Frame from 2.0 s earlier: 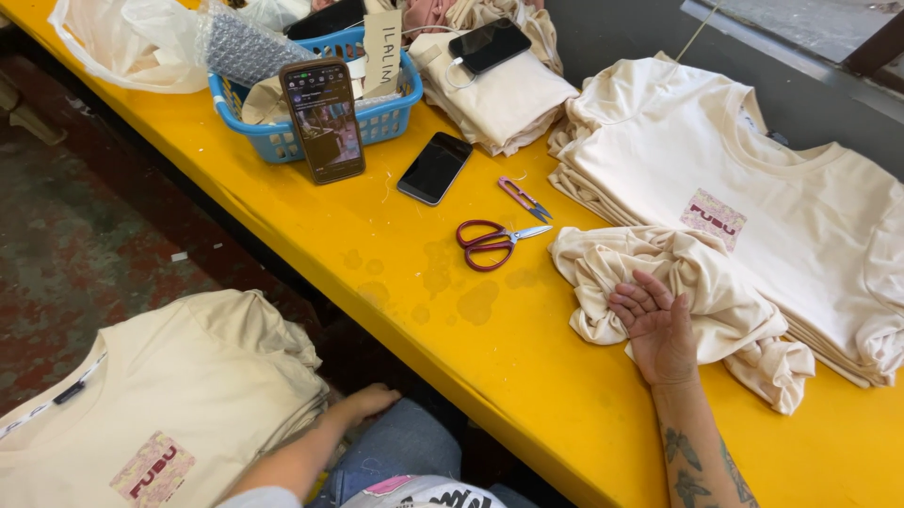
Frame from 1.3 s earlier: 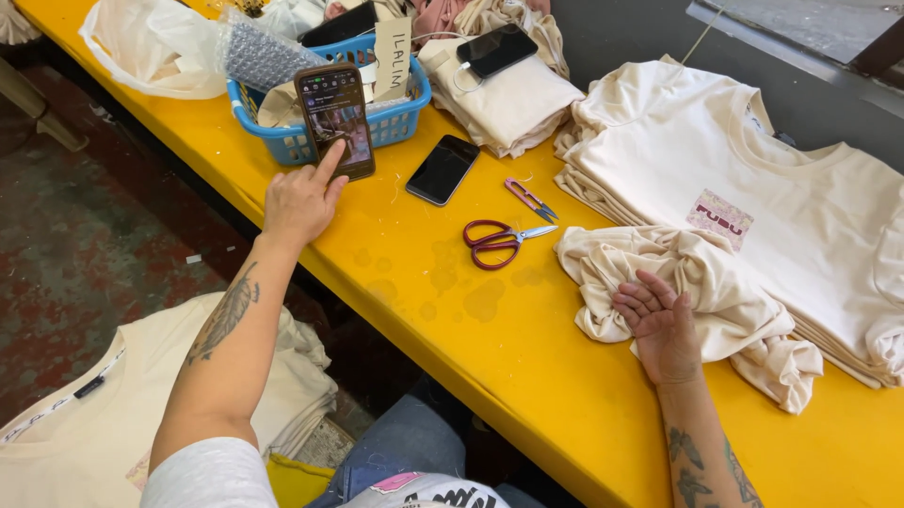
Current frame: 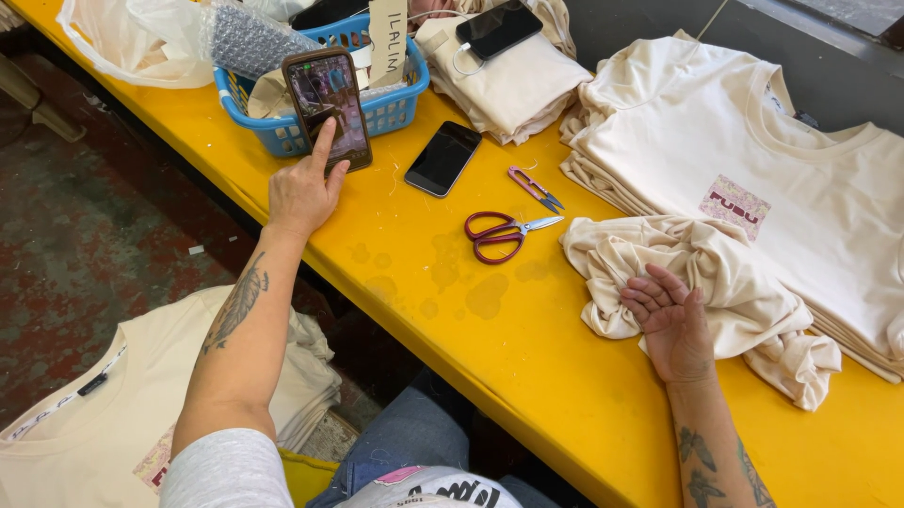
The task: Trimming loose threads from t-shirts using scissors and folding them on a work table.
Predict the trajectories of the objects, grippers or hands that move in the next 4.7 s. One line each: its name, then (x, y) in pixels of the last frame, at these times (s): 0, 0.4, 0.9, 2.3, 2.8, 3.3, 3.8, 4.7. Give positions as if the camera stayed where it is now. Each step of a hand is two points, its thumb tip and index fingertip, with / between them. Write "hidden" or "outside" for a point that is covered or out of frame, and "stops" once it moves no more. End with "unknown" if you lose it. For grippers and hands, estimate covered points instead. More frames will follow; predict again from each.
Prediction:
left hand: (347, 163)/(333, 118) (346, 162)/(334, 118) (349, 162)/(339, 118) (336, 167)/(329, 132) (342, 173)/(331, 128) (342, 171)/(327, 125) (351, 184)/(342, 159) (348, 178)/(326, 126)

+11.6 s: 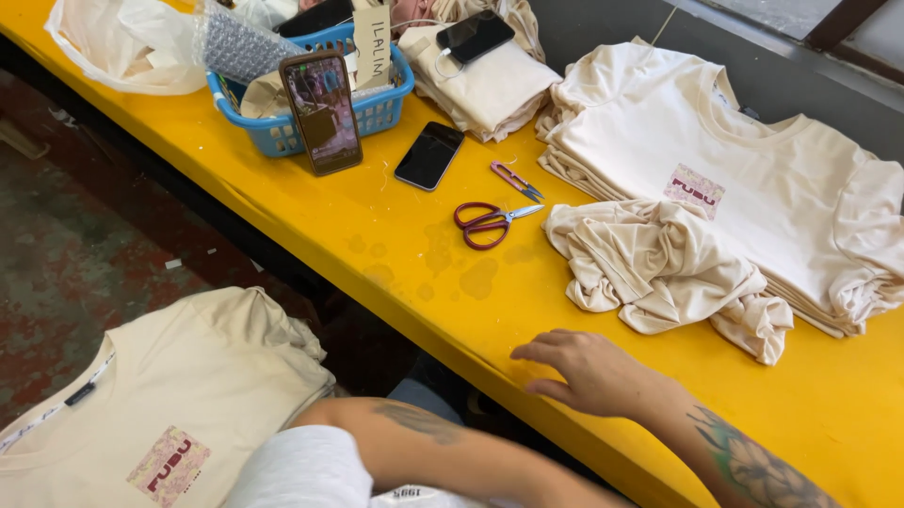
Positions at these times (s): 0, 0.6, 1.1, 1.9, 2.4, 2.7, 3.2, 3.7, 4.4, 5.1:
left hand: outside (342, 150)/(322, 106) (351, 149)/(338, 107) (352, 151)/(341, 110) (360, 158)/(353, 124) (328, 124)/(316, 87) (338, 109)/(326, 71) (463, 191)/(463, 176) (499, 226)/(492, 208) (385, 188)/(383, 167)
right hand: (523, 384)/(512, 352) (553, 303)/(552, 298) (553, 305)/(550, 300) (551, 305)/(549, 300) (553, 301)/(551, 296) (576, 289)/(572, 290) (589, 286)/(587, 284) (637, 278)/(649, 274) (623, 299)/(647, 293) (646, 380)/(639, 377)

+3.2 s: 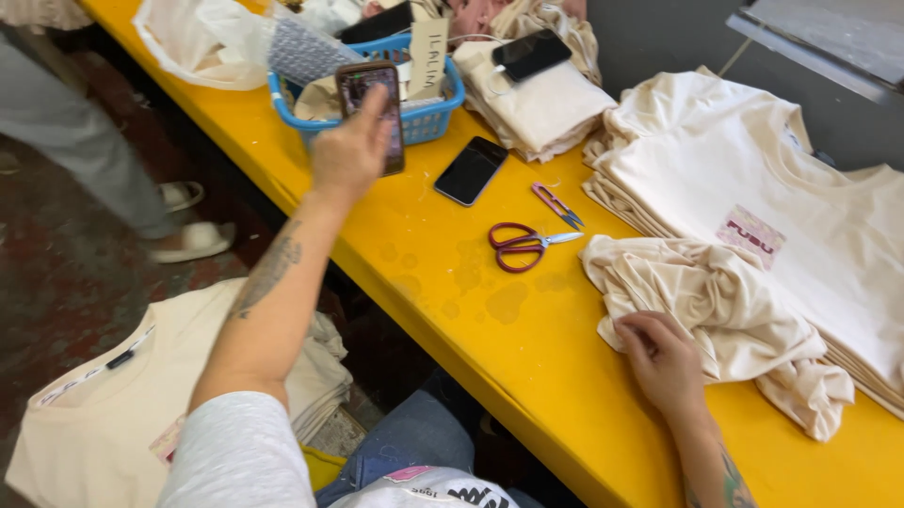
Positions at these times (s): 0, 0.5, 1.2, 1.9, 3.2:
crumpled cream t-shirt: (713, 313) (715, 309) (719, 308) (698, 328) hidden
left hand: (389, 122)/(382, 84) (502, 212)/(504, 197) (534, 251)/(529, 232) (424, 202)/(425, 181) (399, 187)/(398, 166)
right hand: (623, 327)/(620, 324) (676, 323)/(690, 321) (659, 345)/(686, 342) (675, 436)/(667, 431) unknown

